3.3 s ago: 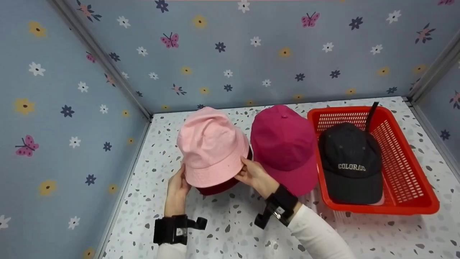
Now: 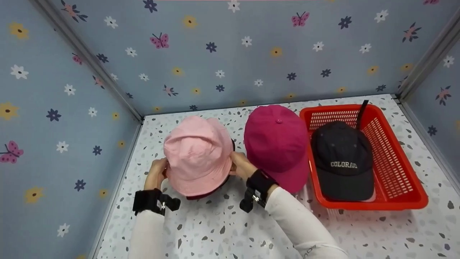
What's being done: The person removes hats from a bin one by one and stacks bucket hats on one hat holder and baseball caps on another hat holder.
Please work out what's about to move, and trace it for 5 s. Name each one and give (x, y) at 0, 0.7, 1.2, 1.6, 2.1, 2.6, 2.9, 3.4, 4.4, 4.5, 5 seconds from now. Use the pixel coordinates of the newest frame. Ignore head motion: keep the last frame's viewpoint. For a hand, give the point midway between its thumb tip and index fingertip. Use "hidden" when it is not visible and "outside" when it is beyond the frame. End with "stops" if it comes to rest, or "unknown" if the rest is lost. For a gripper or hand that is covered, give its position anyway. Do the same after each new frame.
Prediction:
right hand: (221, 154) (225, 150) (226, 153) (225, 155) (222, 160) (223, 165) (224, 166) (227, 169) (264, 167) (271, 165) (307, 143)

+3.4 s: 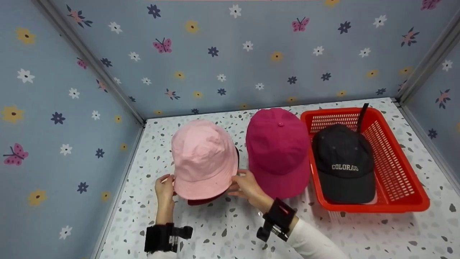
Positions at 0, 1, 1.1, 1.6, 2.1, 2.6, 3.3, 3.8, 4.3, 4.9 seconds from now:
left hand: (166, 172) (214, 168) (228, 169) (287, 184) (307, 184) (313, 189) (318, 190) stops
right hand: (228, 171) (266, 169) (272, 167) (308, 146) (323, 130) (335, 123) (341, 125) (335, 129) (335, 133) (336, 129)

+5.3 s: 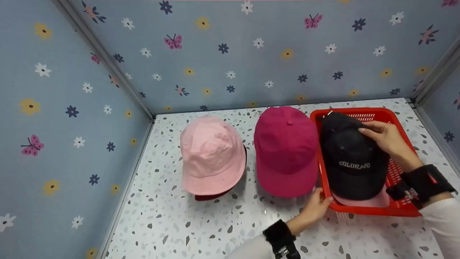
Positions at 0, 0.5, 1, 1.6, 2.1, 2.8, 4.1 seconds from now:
black Colorado baseball cap: (354, 156) (358, 148) (360, 142) (356, 147) (351, 146) (329, 126) (300, 114)
left hand: (326, 192) (320, 193) (316, 183) (315, 172) (310, 173) (290, 160) (266, 136)
right hand: (352, 124) (364, 116) (378, 108) (383, 110) (383, 108) (379, 117) (325, 144)

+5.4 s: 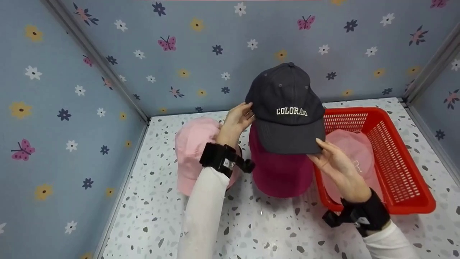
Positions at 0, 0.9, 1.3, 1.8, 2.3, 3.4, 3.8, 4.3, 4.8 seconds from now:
black Colorado baseball cap: (287, 108) (285, 128) (284, 133) (283, 140) (281, 147) (281, 152) stops
left hand: (245, 99) (248, 118) (248, 124) (249, 130) (249, 135) (248, 140) stops
right hand: (311, 132) (310, 152) (307, 158) (305, 165) (302, 172) (300, 176) (303, 150) stops

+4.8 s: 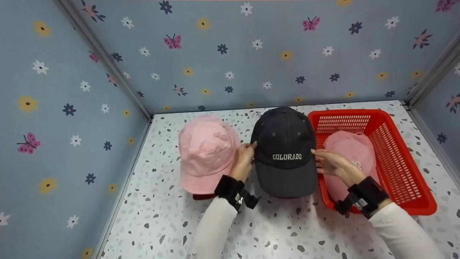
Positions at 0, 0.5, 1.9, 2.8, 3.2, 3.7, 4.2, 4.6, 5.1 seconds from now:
left hand: (251, 141) (249, 136) (248, 147) (263, 191) (298, 204) (319, 199) (322, 196) stops
right hand: (307, 148) (308, 138) (313, 141) (339, 135) (344, 132) (344, 129) (343, 133) (341, 138) (344, 138)

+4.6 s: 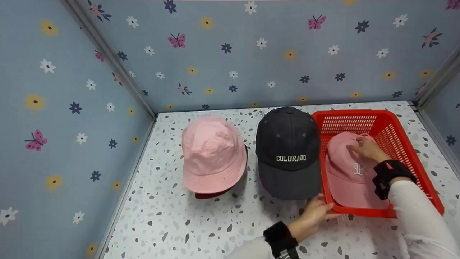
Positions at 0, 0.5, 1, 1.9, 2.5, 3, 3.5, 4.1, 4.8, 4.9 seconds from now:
light pink baseball cap with white letter: (354, 169) (355, 167) (356, 166) (356, 161) (361, 153) (364, 147) (356, 150) (340, 153) (323, 151) (321, 150)
left hand: (325, 198) (326, 198) (325, 197) (324, 198) (324, 208) (325, 197) (307, 173) (300, 174) (285, 170) (284, 169)
right hand: (346, 138) (349, 139) (349, 138) (361, 141) (374, 136) (387, 130) (386, 130) (371, 133) (361, 123) (362, 123)

